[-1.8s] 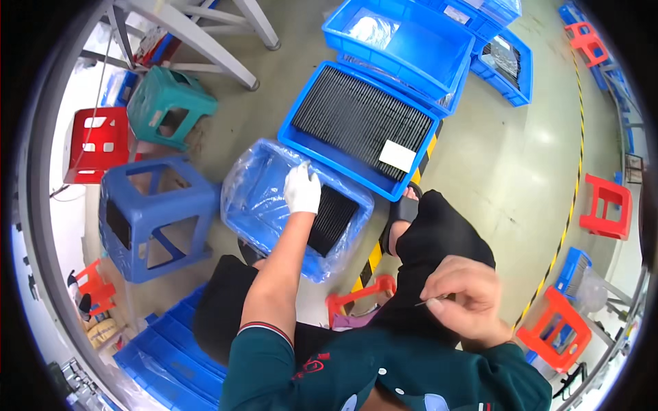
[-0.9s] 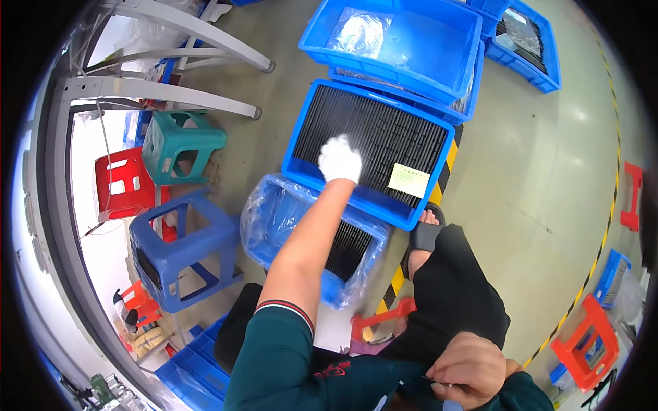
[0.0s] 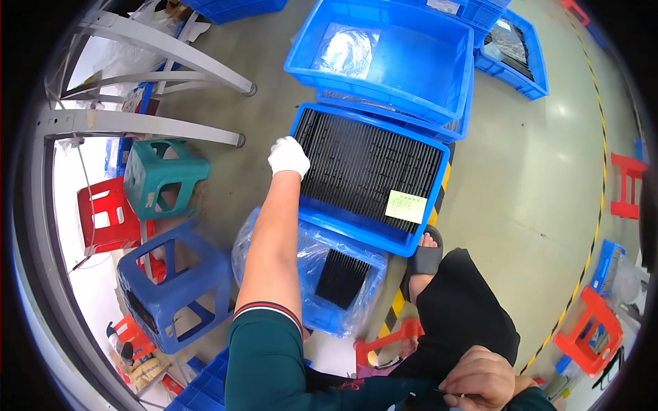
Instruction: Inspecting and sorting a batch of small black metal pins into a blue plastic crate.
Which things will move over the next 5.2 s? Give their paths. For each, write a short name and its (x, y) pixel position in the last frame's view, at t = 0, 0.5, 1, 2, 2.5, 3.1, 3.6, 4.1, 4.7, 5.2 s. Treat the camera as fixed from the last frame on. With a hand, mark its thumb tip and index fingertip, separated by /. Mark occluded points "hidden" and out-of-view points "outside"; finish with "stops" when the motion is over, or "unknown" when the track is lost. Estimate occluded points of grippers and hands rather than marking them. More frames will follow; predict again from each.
bundle of thin black rods: hidden hidden hidden hidden (306, 147) (316, 249) (316, 391) outside (325, 410) outside
left hand: (296, 153)/(287, 144) (300, 148)/(297, 149) (288, 152)/(282, 140) (306, 150)/(305, 151) (307, 154)/(305, 153) (322, 252)/(331, 238) (324, 402)/(331, 374) outside (316, 406)/(331, 381) outside/(340, 398)
right hand: (452, 392)/(456, 389) (438, 393)/(442, 391) (421, 392)/(426, 389) (430, 408)/(434, 387) (418, 401)/(424, 388) (398, 386)/(399, 384) (273, 390)/(268, 372) (274, 407)/(275, 398) (248, 393)/(249, 388) (266, 403)/(267, 398)

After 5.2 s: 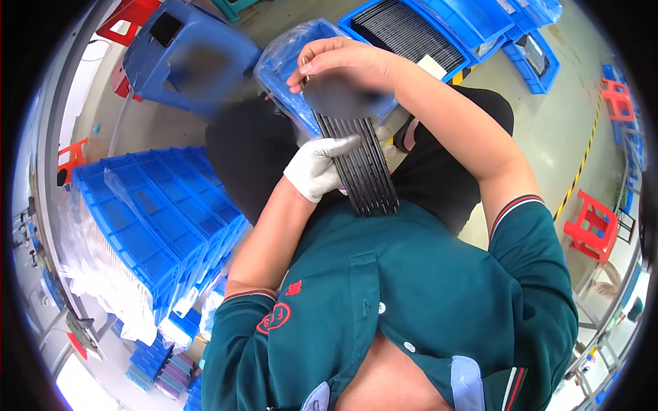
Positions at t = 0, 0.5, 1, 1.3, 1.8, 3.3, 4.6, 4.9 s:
bundle of thin black rods: (352, 144) (357, 136) (305, 25) (298, 16) (296, 21) (278, 30) (270, 32) (270, 32)
small silver metal pin tool: (305, 70) (299, 73) (415, 20) (386, 0) (361, 7) hidden hidden hidden
left hand: (353, 133)/(372, 117) (355, 109)/(378, 106) (281, 7)/outside outside (272, 8)/outside (246, 16)/(274, 0) (242, 19)/(270, 1) (239, 19)/(267, 0)
right hand: (304, 69)/(303, 72) (295, 67)/(294, 71) (433, 12)/(429, 12) outside (378, 2)/(377, 2) (354, 48)/(357, 54) (348, 50)/(370, 52) (350, 50)/(370, 54)

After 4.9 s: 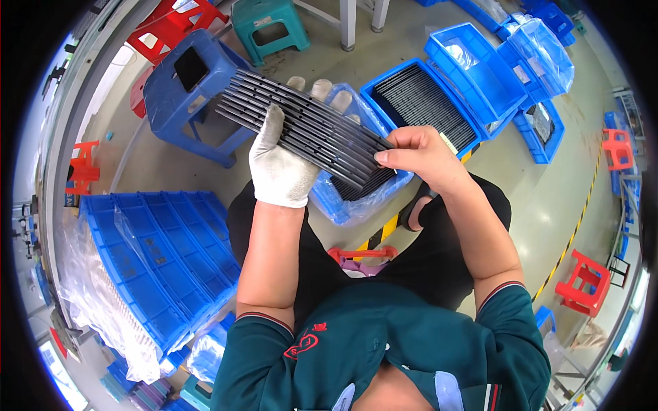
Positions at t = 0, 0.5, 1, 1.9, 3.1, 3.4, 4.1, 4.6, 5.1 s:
small silver metal pin tool: hidden hidden hidden hidden (391, 132) (385, 138) (384, 148) (375, 153) (378, 149)
left hand: (273, 106)/(303, 84) (270, 107)/(300, 83) (268, 108)/(295, 83) (262, 108)/(286, 81) (282, 105)/(300, 88) (282, 106)/(301, 91) (289, 111)/(308, 95) stops
right hand: (378, 159)/(396, 163) (371, 169)/(363, 157) (363, 167)/(366, 163) (358, 180)/(361, 189) (400, 126)/(399, 115) (391, 131)/(394, 125) (390, 142)/(389, 135) (383, 152)/(384, 144) (378, 150)/(387, 144)

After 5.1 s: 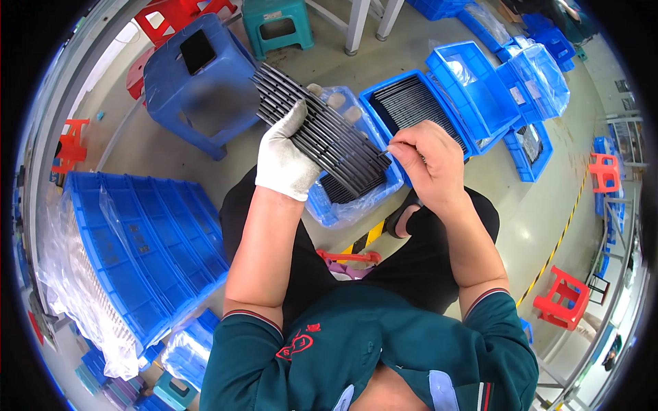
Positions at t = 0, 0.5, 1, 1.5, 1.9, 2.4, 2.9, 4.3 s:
small silver metal pin tool: (386, 152) (369, 163) (372, 166) (369, 168) (376, 157) (370, 161) (372, 161) (366, 165)
right hand: (386, 153)/(396, 147) (378, 161)/(383, 155) (377, 166)/(383, 158) (374, 171)/(378, 163) (382, 157)/(386, 153) (379, 161)/(381, 156) (379, 160)/(383, 156) (375, 158)/(376, 155)

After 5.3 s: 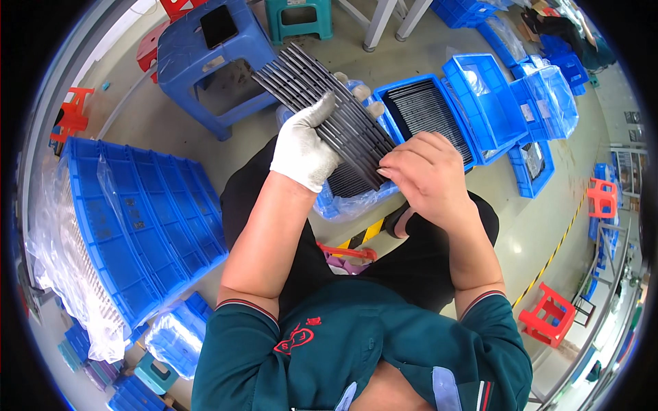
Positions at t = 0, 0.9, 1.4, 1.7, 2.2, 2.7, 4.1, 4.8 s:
bundle of thin black rods: (325, 113) (324, 113) (328, 112) (327, 112) (324, 113) (324, 114) (332, 144) (338, 164)
small silver metal pin tool: (379, 170) (381, 165) (380, 165) (376, 169) (376, 168) (375, 171) (449, 149) (497, 178)
left hand: (323, 91)/(341, 81) (320, 92)/(339, 79) (320, 92)/(338, 76) (320, 92)/(338, 75) (315, 90)/(334, 74) (318, 92)/(336, 76) (347, 122)/(344, 131) (348, 166)/(344, 168)
right hand: (389, 169)/(390, 162) (388, 166)/(394, 160) (389, 162)/(391, 156) (385, 165)/(390, 160) (387, 160)/(392, 157) (384, 164)/(396, 162) (461, 138)/(459, 142) (506, 173)/(510, 172)

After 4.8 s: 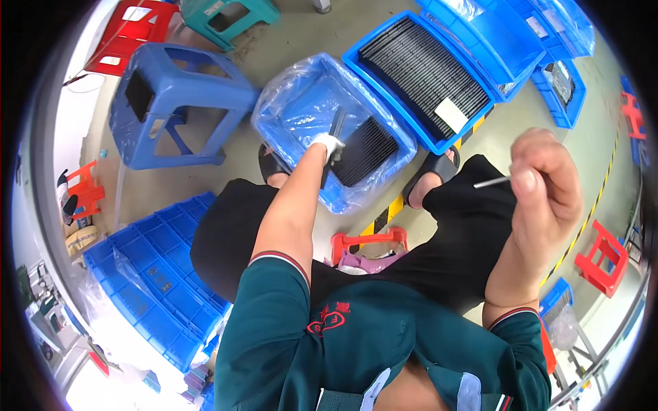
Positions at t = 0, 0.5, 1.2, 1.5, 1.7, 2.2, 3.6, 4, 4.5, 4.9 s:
bundle of thin black rods: (331, 147) (335, 138) (330, 133) (332, 132) hidden hidden hidden hidden hidden hidden
small silver metal pin tool: (492, 182) (489, 182) (460, 171) (453, 167) (448, 165) (444, 167) (424, 178) (423, 178) (422, 181) (419, 182)
left hand: (343, 145)/(340, 149) (341, 132)/(340, 132) (342, 138)/(337, 125) (334, 128)/(338, 121) (340, 131)/(340, 120) (363, 137)/(349, 121) (300, 147)/(311, 151) (313, 142)/(313, 143) (357, 153)/(337, 135) (350, 150)/(334, 132)
right hand: (508, 170)/(516, 166) (501, 180)/(513, 173) (463, 174)/(484, 162) unknown

